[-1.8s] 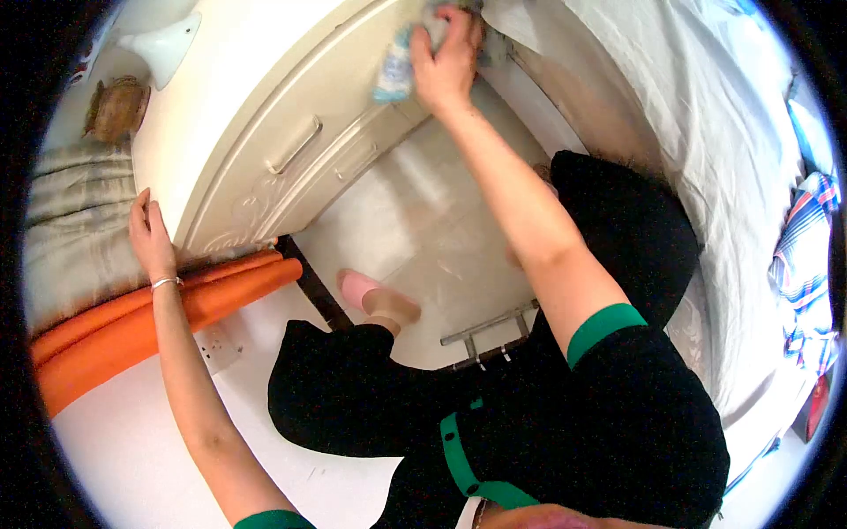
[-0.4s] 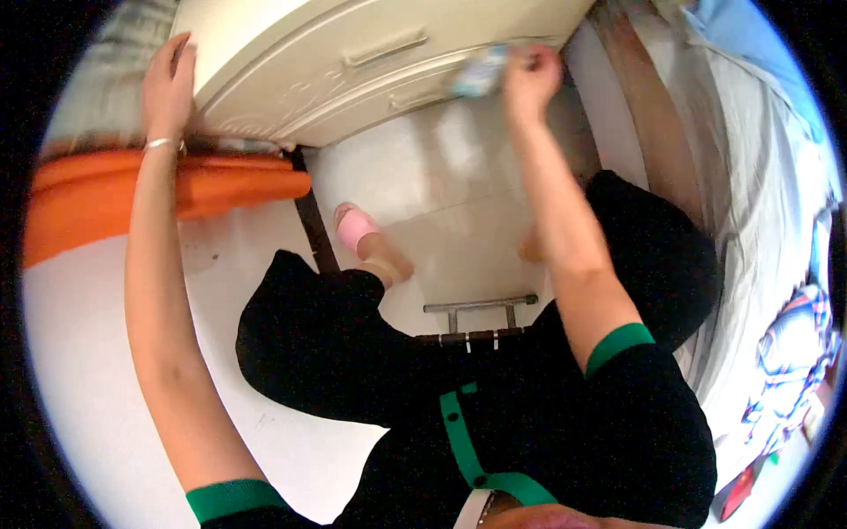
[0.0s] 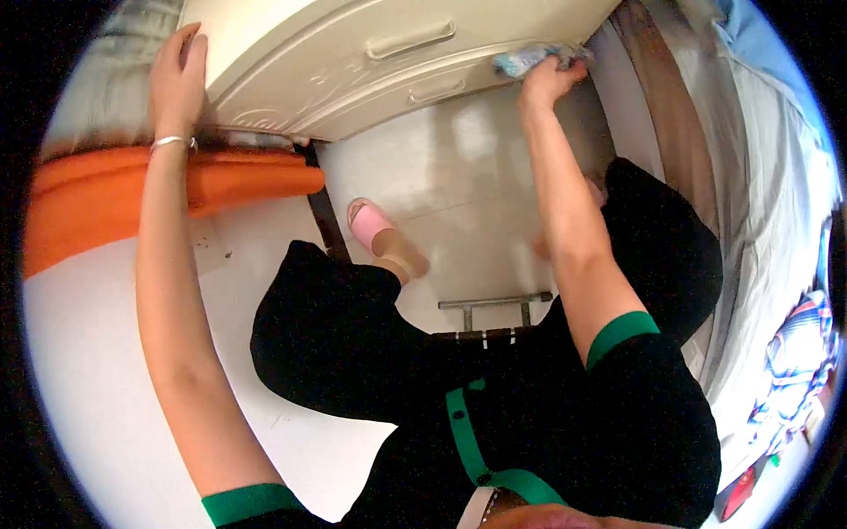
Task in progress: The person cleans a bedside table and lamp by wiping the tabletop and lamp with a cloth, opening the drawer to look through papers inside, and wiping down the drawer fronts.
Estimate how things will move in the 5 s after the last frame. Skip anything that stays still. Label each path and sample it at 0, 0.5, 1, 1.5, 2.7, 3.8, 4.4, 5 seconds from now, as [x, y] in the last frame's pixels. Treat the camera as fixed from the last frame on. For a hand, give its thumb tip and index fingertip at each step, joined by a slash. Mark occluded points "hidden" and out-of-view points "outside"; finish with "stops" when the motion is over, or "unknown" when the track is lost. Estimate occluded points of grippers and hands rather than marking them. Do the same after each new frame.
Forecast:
blue and white cloth: [536, 60] [501, 99] [508, 87] [352, 134] [281, 150] [355, 129] [386, 125] [317, 133]
left hand: [201, 35]/[196, 23] [196, 38]/[192, 28] [194, 39]/[193, 27] [199, 38]/[194, 25] [254, 148]/[245, 138] [322, 136]/[323, 128] [365, 130]/[357, 132] [297, 144]/[290, 154]
right hand: [550, 57]/[577, 57] [526, 87]/[524, 83] [529, 72]/[532, 71] [378, 126]/[376, 120] outside outside stops

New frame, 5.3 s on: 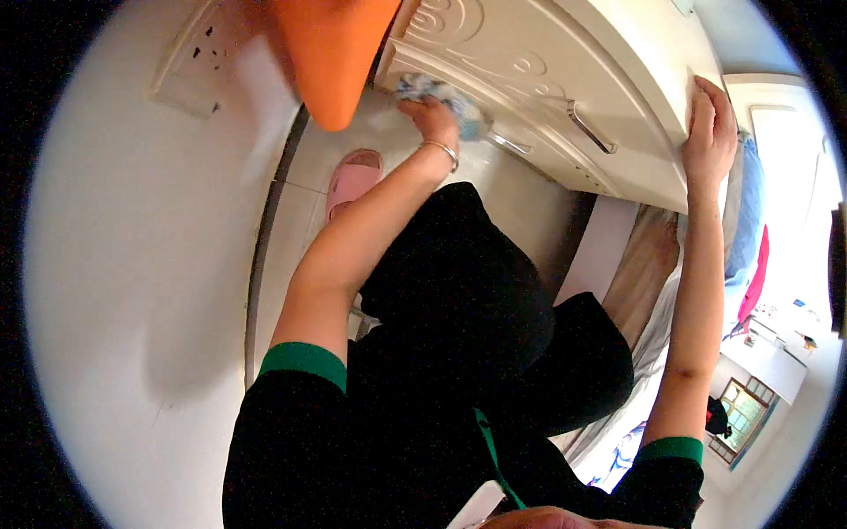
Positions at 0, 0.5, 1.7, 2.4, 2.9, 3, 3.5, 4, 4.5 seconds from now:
blue and white cloth: [445, 102] [402, 105] [389, 51] outside [462, 132] [457, 147] [513, 193] [440, 99] [435, 69]
left hand: [417, 94]/[408, 90] [395, 88]/[393, 84] [352, 25]/[358, 16] outside [478, 120]/[471, 95] [494, 141]/[491, 109] [466, 319]/[492, 299] [447, 360]/[455, 350] [449, 352]/[455, 340]
right hand: [704, 94]/[700, 79] [706, 95]/[700, 80] [708, 98]/[702, 84] [709, 99]/[703, 83] [726, 123]/[734, 114] [680, 145]/[698, 126] [514, 198]/[546, 170] [445, 108]/[454, 76] [470, 77]/[467, 46]

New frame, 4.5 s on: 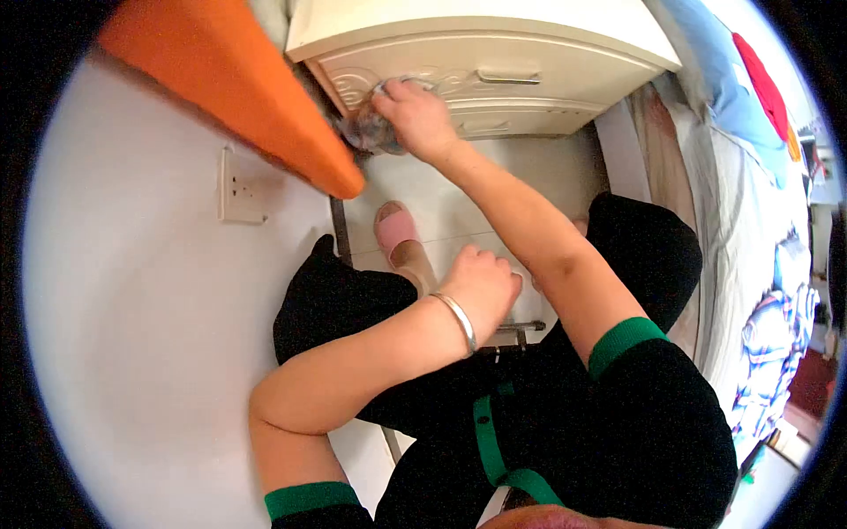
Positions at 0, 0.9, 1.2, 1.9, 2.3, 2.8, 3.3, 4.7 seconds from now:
blue and white cloth: [376, 122] [632, 78] [582, 87] [413, 137] [534, 143] [501, 140] [468, 152] [391, 161]
left hand: [495, 301]/[497, 290] [464, 95]/[472, 34] [427, 60]/outside [423, 38]/outside [417, 37]/outside [415, 39]/outside [419, 39]/outside [426, 42]/outside
right hand: [400, 111]/[381, 96] [636, 83]/[659, 76] [593, 93]/[618, 87] [438, 137]/[449, 110] [536, 144]/[550, 148] [497, 140]/[513, 137] [467, 151]/[472, 145] [397, 154]/[394, 152]

